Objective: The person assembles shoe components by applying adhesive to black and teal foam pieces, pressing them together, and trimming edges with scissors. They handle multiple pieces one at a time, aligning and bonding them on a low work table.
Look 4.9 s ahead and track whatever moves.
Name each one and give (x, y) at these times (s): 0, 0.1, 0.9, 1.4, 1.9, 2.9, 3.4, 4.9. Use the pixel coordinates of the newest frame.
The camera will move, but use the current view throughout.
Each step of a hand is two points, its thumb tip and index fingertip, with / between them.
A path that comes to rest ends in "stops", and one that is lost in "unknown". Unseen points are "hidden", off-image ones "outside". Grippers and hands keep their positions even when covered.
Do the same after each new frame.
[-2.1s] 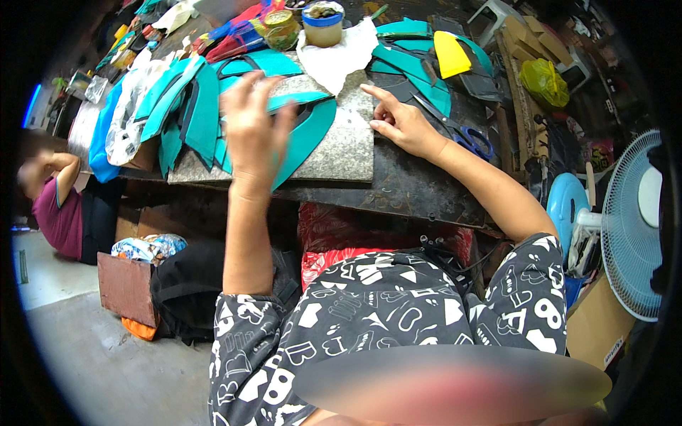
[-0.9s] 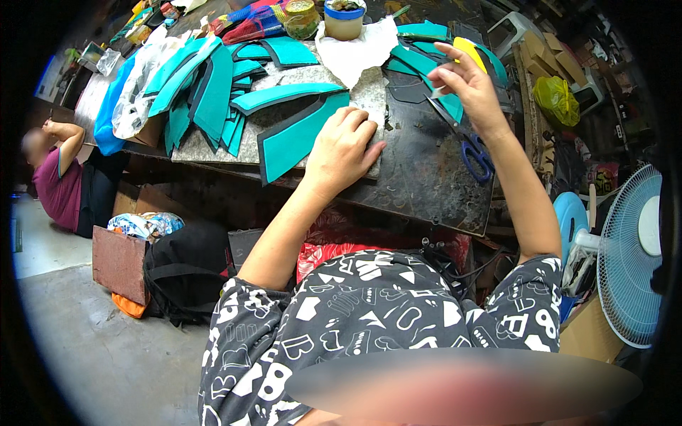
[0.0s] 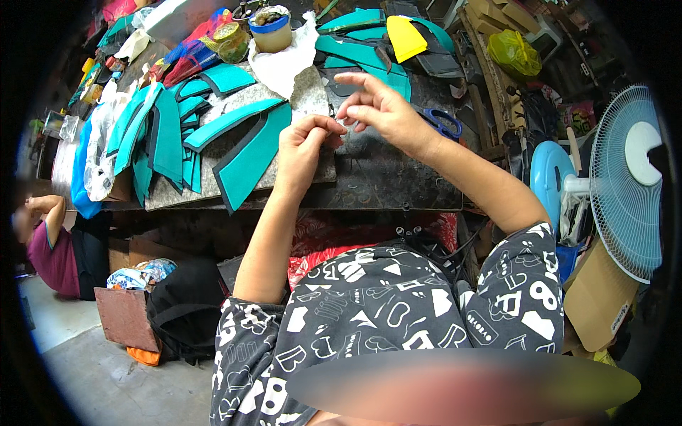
U-shaped black shoe piece with yellow and teal face: (411, 37) (411, 37) (411, 37) (405, 40) (451, 24) (337, 82) (339, 82) (336, 97)
long black shoe panel: (439, 62) (439, 62) (439, 62) (439, 62) (439, 62) (439, 62) (439, 62) (179, 195)
left hand: (326, 123)/(339, 127) (326, 122)/(339, 130) (282, 206)/(270, 211) (275, 240)/(267, 223) (310, 218)/(308, 203) (305, 130)/(313, 117) (304, 134)/(311, 119) (150, 178)/(139, 147)
right hand: (349, 107)/(336, 79) (347, 114)/(332, 87) (409, 55)/(402, 32) (387, 28)/outside outside (401, 68)/(378, 51) (408, 59)/(407, 29) (372, 99)/(366, 72)

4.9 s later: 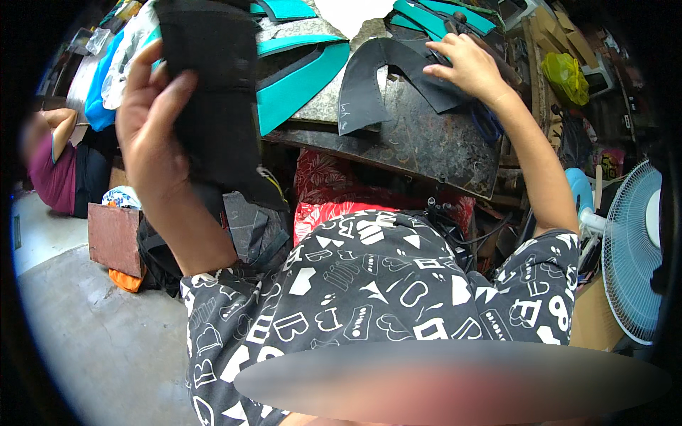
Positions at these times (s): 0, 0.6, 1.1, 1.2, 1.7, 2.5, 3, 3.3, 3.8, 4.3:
U-shaped black shoe piece with yellow and teal face: (396, 53) (448, 10) (439, 18) (439, 20) (447, 34) (445, 22) (419, 36) (403, 41) stops
long black shoe panel: (213, 96) (316, 129) (325, 132) (325, 134) (317, 175) (333, 144) (371, 95) (372, 103) stops
left hand: (183, 75)/(179, 44) (343, 69)/(345, 56) (358, 75)/(358, 58) (361, 77)/(357, 58) (382, 89)/(391, 78) (372, 90)/(348, 71) (377, 127)/(368, 103) (378, 131)/(364, 106) (380, 132)/(366, 101) (381, 130)/(368, 95)
right hand: (430, 68)/(430, 41) (461, 26)/(451, 16) (447, 26)/(443, 16) (444, 31)/(441, 20) (449, 49)/(451, 25) (440, 48)/(441, 25) (415, 52)/(417, 36) (400, 57)/(400, 42) stops

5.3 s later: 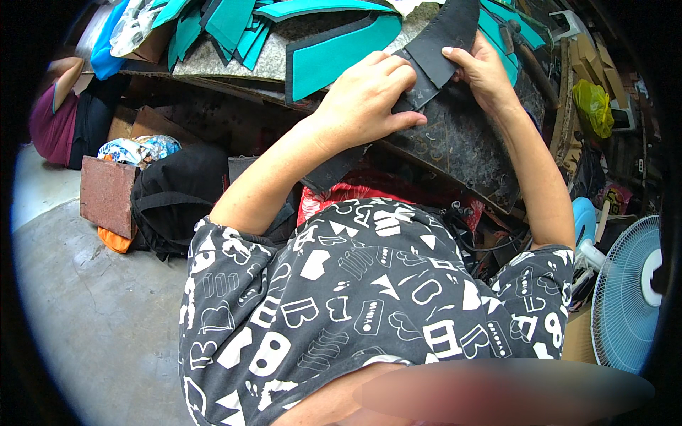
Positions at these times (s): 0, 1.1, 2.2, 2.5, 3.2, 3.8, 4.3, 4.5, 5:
U-shaped black shoe piece with yellow and teal face: (448, 34) (444, 38) (443, 40) (452, 11) (455, 1) (430, 16) (429, 12) stops
long black shoe panel: (418, 92) (364, 136) (363, 136) (374, 116) (393, 110) (349, 130) (354, 131) stops
shoemaker's hammer: (524, 53) (524, 53) (524, 53) (524, 53) (524, 53) (512, 12) (440, 65) (464, 47) (438, 58)
left hand: (417, 118)/(406, 85) (413, 89)/(403, 73) (410, 92)/(401, 73) (421, 48)/(403, 19) (395, 74)/(382, 11) (380, 76)/(365, 10) (380, 70)/(362, 9) (381, 68)/(364, 8) (382, 70)/(368, 10)
right hand: (445, 46)/(445, 28) (440, 61)/(459, 25) (427, 80)/(474, 31) (435, 74)/(479, 24) (465, 63)/(491, 25) (518, 47)/(515, 24) (452, 74)/(451, 50) (470, 81)/(469, 54) (455, 73)/(455, 49)

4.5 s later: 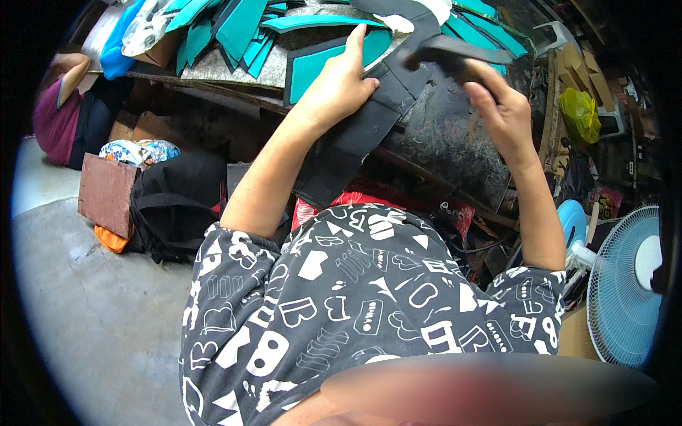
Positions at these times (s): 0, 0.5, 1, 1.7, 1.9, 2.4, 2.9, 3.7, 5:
U-shaped black shoe piece with yellow and teal face: (420, 21) (421, 24) (428, 17) (450, 40) (472, 58) (571, 101) (622, 129) (602, 129) (617, 142)
long black shoe panel: (350, 138) (351, 137) (354, 135) (382, 135) (406, 155) (462, 140) (428, 96) (431, 97) (461, 93)
shoemaker's hammer: (453, 59) (430, 69) (415, 45) (511, 68) (504, 63) stops
left hand: (376, 81)/(362, 23) (377, 82)/(366, 26) (379, 87)/(362, 23) (388, 101)/(378, 30) (412, 124)/(413, 41) (429, 171)/(438, 100) (341, 111)/(345, 43) (341, 51)/(327, 85) (409, 90)/(418, 52)
right hand: (460, 92)/(458, 66) (445, 85)/(446, 62) (430, 64)/(432, 42) (513, 80)/(519, 67) (518, 68)/(505, 63) (593, 59)/(574, 42) unknown

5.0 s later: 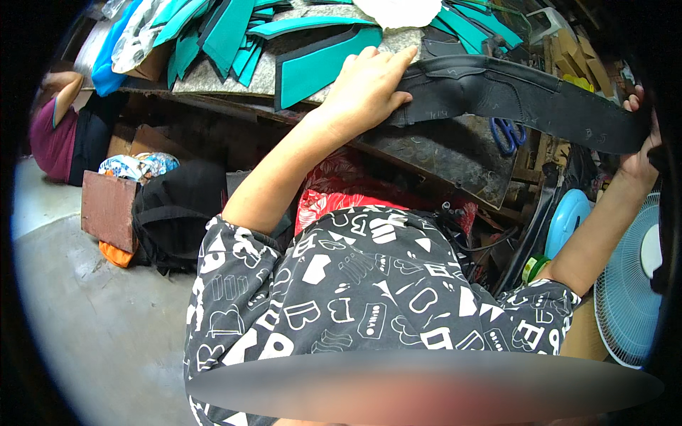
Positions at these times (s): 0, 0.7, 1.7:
U-shaped black shoe piece with yellow and teal face: (620, 130) (524, 109) (498, 102)
long black shoe panel: (458, 87) (369, 42) (414, 62)
left hand: (403, 87)/(410, 47) outside (401, 65)/(385, 31)

